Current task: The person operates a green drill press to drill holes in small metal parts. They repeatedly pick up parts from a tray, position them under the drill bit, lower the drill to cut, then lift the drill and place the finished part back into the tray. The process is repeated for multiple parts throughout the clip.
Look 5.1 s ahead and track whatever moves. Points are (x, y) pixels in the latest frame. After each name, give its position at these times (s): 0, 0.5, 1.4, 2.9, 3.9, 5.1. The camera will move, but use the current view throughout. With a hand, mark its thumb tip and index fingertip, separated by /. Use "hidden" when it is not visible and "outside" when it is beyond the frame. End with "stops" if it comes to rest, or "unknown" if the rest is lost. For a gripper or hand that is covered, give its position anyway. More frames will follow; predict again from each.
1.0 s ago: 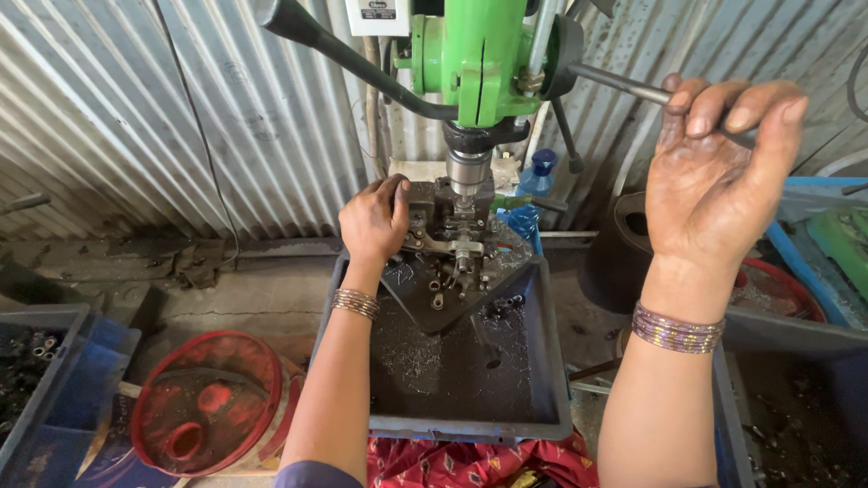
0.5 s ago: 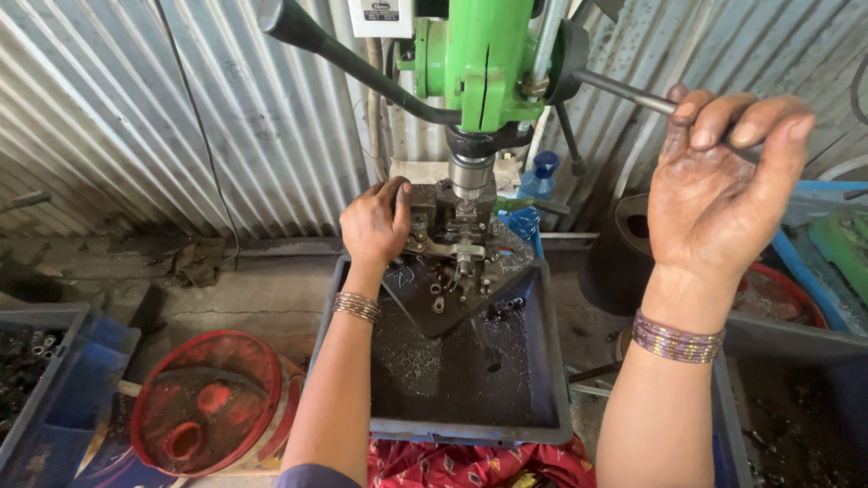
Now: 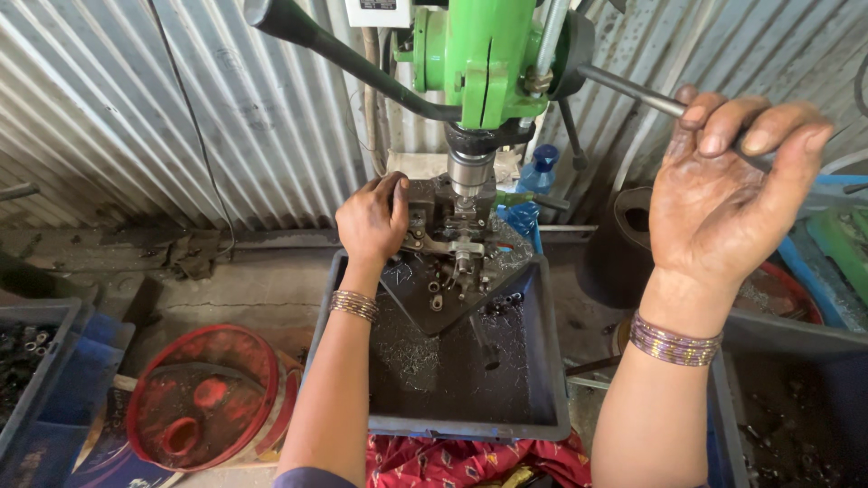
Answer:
drill press feed handle: hidden hidden hidden (641, 137) (687, 31) (675, 5)
metal toggle clamp lever: (433, 245) (433, 245) (433, 245) (433, 245) (399, 256) (394, 257)
left hand: (403, 179)/(401, 177) (405, 181)/(401, 177) (399, 183)/(398, 179) (400, 183)/(400, 179) (367, 228)/(364, 244) (664, 342)/(659, 303)

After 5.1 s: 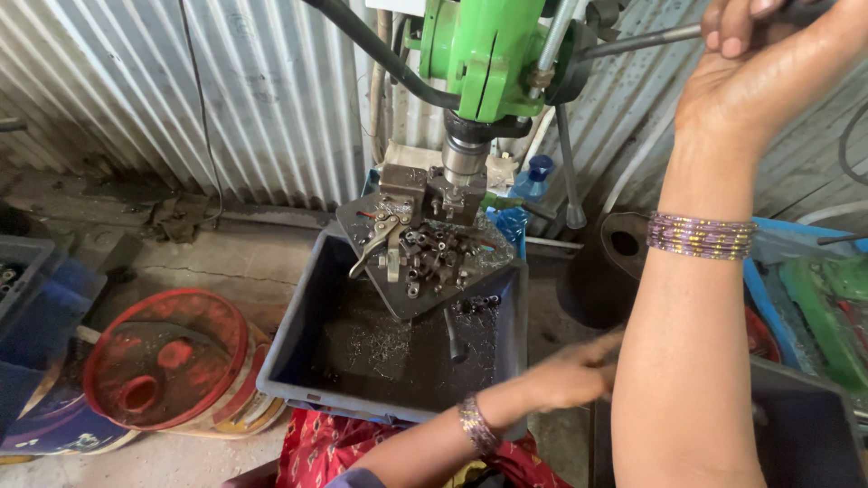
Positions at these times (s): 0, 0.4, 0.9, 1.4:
small metal part: hidden hidden (469, 236) (451, 219)
left hand: (626, 357)/(627, 321) (458, 286)/(483, 272) (471, 243)/(468, 228) (450, 222)/(436, 212)

